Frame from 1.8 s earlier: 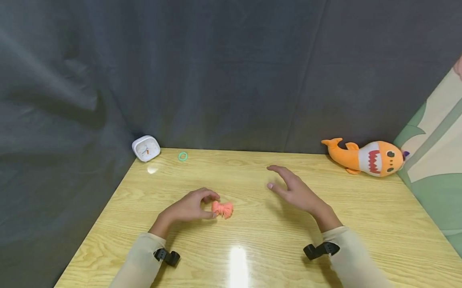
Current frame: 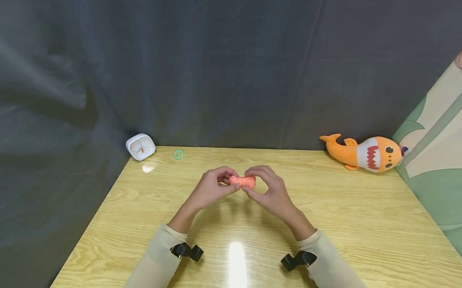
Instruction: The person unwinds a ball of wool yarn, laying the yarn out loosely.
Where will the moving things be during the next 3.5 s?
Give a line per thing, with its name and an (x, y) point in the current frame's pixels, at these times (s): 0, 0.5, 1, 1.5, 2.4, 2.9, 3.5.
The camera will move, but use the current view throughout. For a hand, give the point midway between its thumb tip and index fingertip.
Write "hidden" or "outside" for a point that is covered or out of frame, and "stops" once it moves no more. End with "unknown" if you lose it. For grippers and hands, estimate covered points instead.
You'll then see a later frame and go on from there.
small coral-pink yarn bundle: (243, 182) (242, 181) (240, 177) (234, 171) (223, 166) (219, 164) (211, 158)
left hand: (244, 183) (246, 182) (243, 177) (236, 173) (226, 167) (220, 163) (213, 160)
right hand: (249, 183) (251, 182) (267, 175) (274, 181) (302, 168) (316, 162) (332, 158)

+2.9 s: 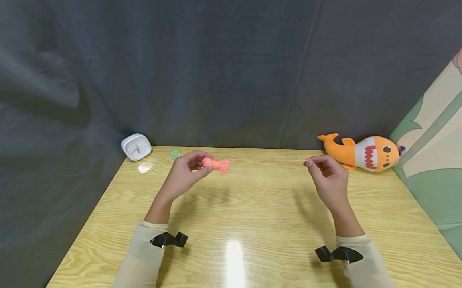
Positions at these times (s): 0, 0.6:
small coral-pink yarn bundle: (216, 165) (208, 159)
right hand: (314, 163) (331, 158)

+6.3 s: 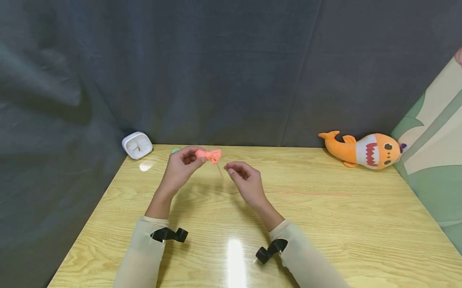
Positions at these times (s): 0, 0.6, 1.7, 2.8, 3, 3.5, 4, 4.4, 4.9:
small coral-pink yarn bundle: (209, 155) (210, 157) (210, 159) (208, 157) (206, 156) (208, 157) (205, 155) (202, 154) (197, 151)
left hand: (211, 155) (213, 156) (212, 158) (209, 157) (208, 157) (209, 157) (207, 156) (203, 154) (198, 153)
right hand: (233, 168) (228, 177) (264, 158) (292, 155) (299, 154) (318, 148) (338, 143) (347, 142) (361, 141)

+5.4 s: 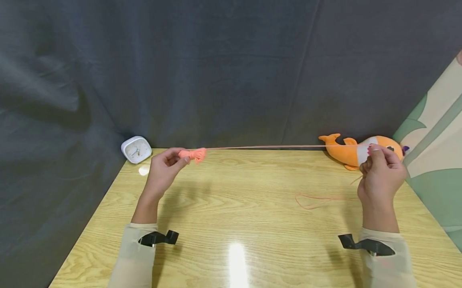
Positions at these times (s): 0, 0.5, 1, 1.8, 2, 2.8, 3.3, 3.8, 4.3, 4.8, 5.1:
small coral-pink yarn bundle: (193, 154) (189, 153) (183, 151) (193, 156) (196, 156) (197, 156) (196, 155) (190, 152) stops
left hand: (194, 156) (190, 155) (184, 153) (195, 157) (198, 157) (199, 156) (198, 156) (192, 153) stops
right hand: (375, 144) (391, 146) (405, 148) (378, 159) (370, 155) (268, 159) (240, 180) (237, 190) (264, 174) (290, 158) (305, 153)

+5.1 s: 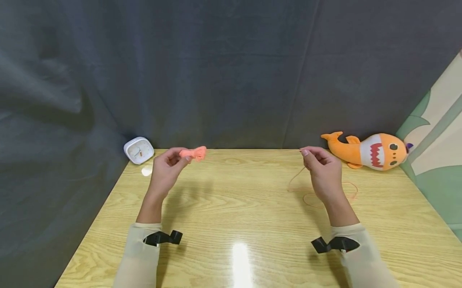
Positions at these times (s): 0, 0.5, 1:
right hand: (307, 151) (329, 144) (350, 139)

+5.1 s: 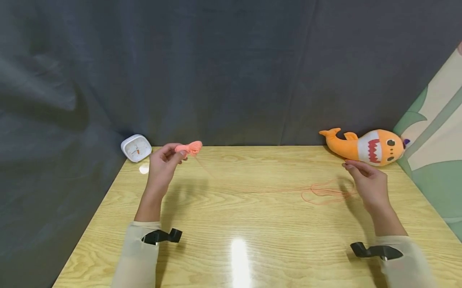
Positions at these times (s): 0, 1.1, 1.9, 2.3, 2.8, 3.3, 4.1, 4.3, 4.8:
right hand: (350, 164) (238, 176) (240, 185) (258, 177) (280, 164) (292, 158) (313, 149) (317, 148) (321, 146)

